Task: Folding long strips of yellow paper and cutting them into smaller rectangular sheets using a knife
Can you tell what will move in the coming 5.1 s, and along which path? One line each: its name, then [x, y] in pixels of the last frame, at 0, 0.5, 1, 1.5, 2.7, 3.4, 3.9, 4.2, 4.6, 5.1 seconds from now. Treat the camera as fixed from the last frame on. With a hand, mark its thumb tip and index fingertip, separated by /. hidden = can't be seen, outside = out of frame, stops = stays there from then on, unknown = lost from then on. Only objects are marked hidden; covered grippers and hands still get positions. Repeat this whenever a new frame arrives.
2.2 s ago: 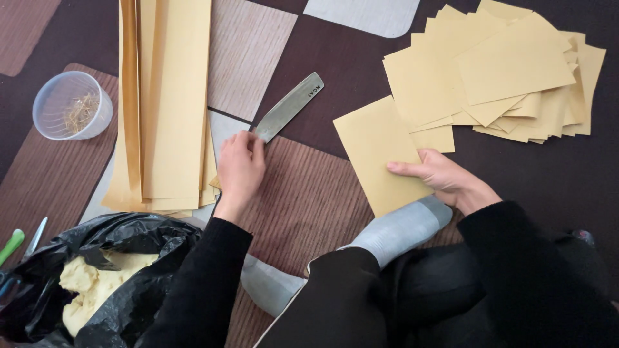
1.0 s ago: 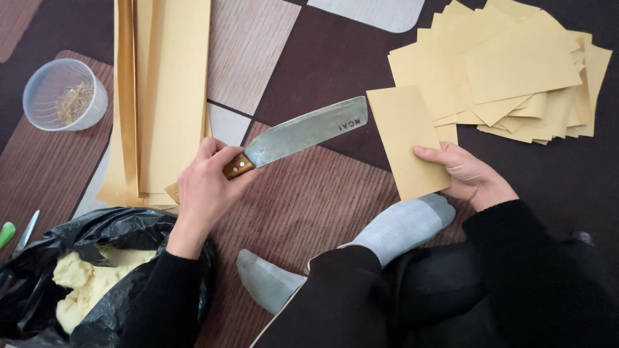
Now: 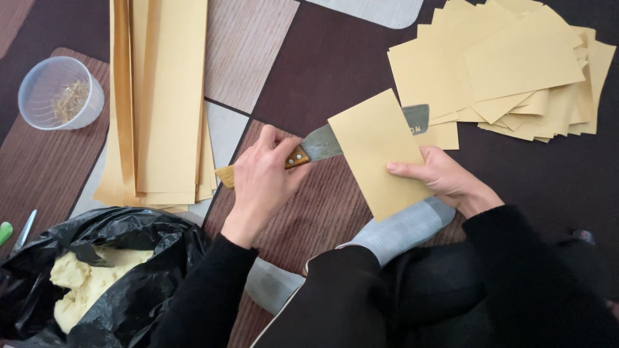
knife with wooden handle: [321, 145] [298, 146] [296, 148] [293, 148] [281, 151] [277, 153] [324, 156] [311, 152] [289, 157] [303, 152]
small folded yellow paper: [379, 153] [386, 153] [391, 150] [388, 152] [389, 151] [384, 159] [378, 164] [377, 167] [385, 162] [379, 168]
left hand: [309, 164]/[298, 143] [289, 169]/[276, 146] [287, 170]/[275, 148] [281, 170]/[271, 147] [270, 174]/[260, 152] [268, 177]/[256, 154] [314, 174]/[306, 151] [299, 171]/[289, 150] [280, 178]/[268, 156] [288, 174]/[279, 150]
right hand: [392, 168]/[394, 166] [395, 169]/[399, 168] [402, 166]/[405, 164] [398, 169]/[402, 167] [400, 169]/[405, 167] [393, 175]/[399, 173] [387, 179]/[393, 177] [386, 183]/[394, 182] [396, 178]/[402, 175] [391, 188]/[396, 184]

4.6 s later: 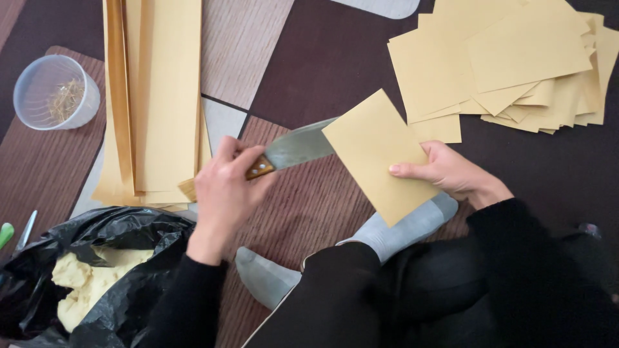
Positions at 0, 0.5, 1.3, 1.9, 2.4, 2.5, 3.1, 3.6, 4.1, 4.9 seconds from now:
knife with wooden handle: [284, 153] [299, 147] [300, 147] [318, 143] [295, 148] [312, 150] [290, 151] [286, 148] [315, 145] [313, 147]
small folded yellow paper: [382, 157] [377, 163] [381, 164] [372, 171] [383, 161] [376, 165] [381, 165] [377, 170] [371, 180] [374, 183]
left hand: [275, 175]/[263, 153] [284, 171]/[274, 146] [284, 168]/[276, 143] [305, 166]/[298, 141] [282, 171]/[272, 147] [300, 170]/[291, 146] [276, 174]/[265, 151] [269, 172]/[259, 147] [297, 166]/[294, 144] [295, 168]/[287, 142]
right hand: [394, 172]/[400, 169] [389, 183]/[394, 178] [394, 182]/[400, 178] [384, 188]/[388, 183] [397, 178]/[402, 175] [390, 182]/[395, 179] [393, 183]/[402, 182] [392, 189]/[401, 188] [384, 198]/[394, 195] [389, 199]/[399, 197]

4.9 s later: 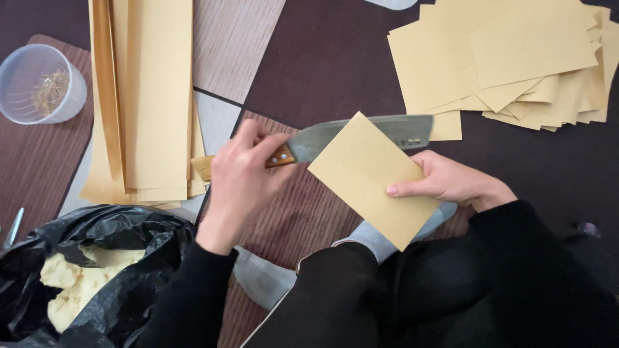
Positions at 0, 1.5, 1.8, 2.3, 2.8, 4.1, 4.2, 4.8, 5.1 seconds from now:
knife with wooden handle: [311, 144] [266, 125] [254, 137] stops
small folded yellow paper: [375, 180] [373, 165] [369, 154] [380, 134] [398, 84] [445, 31] stops
long yellow paper strip: [163, 83] [163, 83] [163, 83] [163, 83] [163, 83] [163, 83] [163, 83] [127, 57] [103, 69]
left hand: [295, 165]/[286, 139] [266, 155]/[244, 136] [252, 164]/[236, 151] [356, 164]/[356, 150] [369, 142]/[365, 125] [197, 169]/[166, 149] [191, 169]/[165, 155] [189, 167]/[187, 172] [209, 148]/[194, 165]
right hand: [391, 197]/[401, 194] [386, 189]/[393, 187] [382, 180]/[384, 175] [394, 159]/[393, 156] [441, 131]/[441, 123] [447, 126]/[460, 105] [443, 128]/[455, 106] [426, 139]/[428, 122] [415, 143]/[415, 128]

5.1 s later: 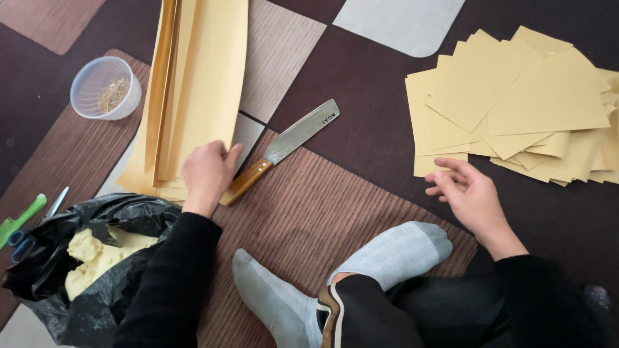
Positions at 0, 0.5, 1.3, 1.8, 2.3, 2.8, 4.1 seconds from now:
long yellow paper strip: [217, 58] [232, 65] [381, 114] [435, 124] [315, 106] [386, 146] [394, 152]
left hand: [240, 150]/[224, 163] [279, 144]/[269, 151] [397, 150]/[411, 163] [303, 72]/[314, 68] [201, 41]/[211, 27] [408, 176]/[432, 143] [442, 196]/[450, 171]
right hand: [438, 175]/[439, 161] [422, 179]/[422, 162] [522, 172]/[502, 173] [603, 222]/[582, 220] [523, 177]/[523, 188] [484, 180]/[484, 182] [483, 178]/[482, 183]

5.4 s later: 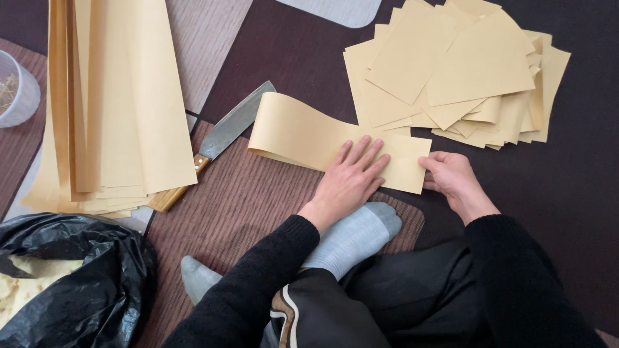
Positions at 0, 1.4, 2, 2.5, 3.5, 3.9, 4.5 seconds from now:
long yellow paper strip: [334, 142] [360, 155] [365, 154] [402, 161] [415, 171] [416, 171] [409, 167]
left hand: [383, 180]/[388, 155] [350, 169]/[351, 138] [295, 157]/[283, 123] [329, 161]/[321, 127] [343, 169]/[338, 135] [340, 170]/[337, 135] [319, 199]/[326, 168]
right hand: [420, 159]/[419, 161] [446, 163]/[442, 167] [447, 164]/[444, 168] [485, 176]/[481, 179] [356, 166]/[346, 136] [348, 161]/[344, 134] [347, 156]/[344, 133]

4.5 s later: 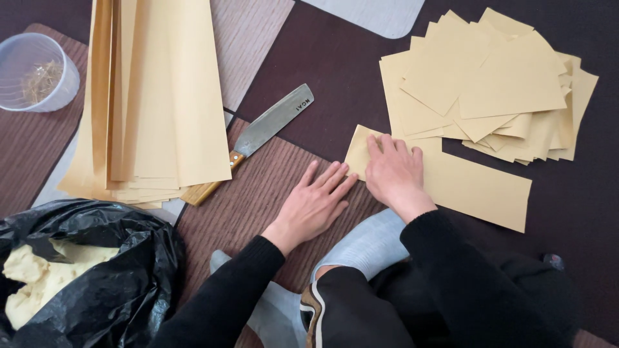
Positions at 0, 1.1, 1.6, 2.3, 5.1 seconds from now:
left hand: [345, 204]/[354, 173] [346, 203]/[352, 172] [353, 171]/[357, 138] [341, 206]/[351, 179] [356, 152]/[354, 119]
right hand: [374, 163]/[371, 139] [367, 152]/[360, 131] [368, 148]/[361, 126] [368, 153]/[361, 128] unknown

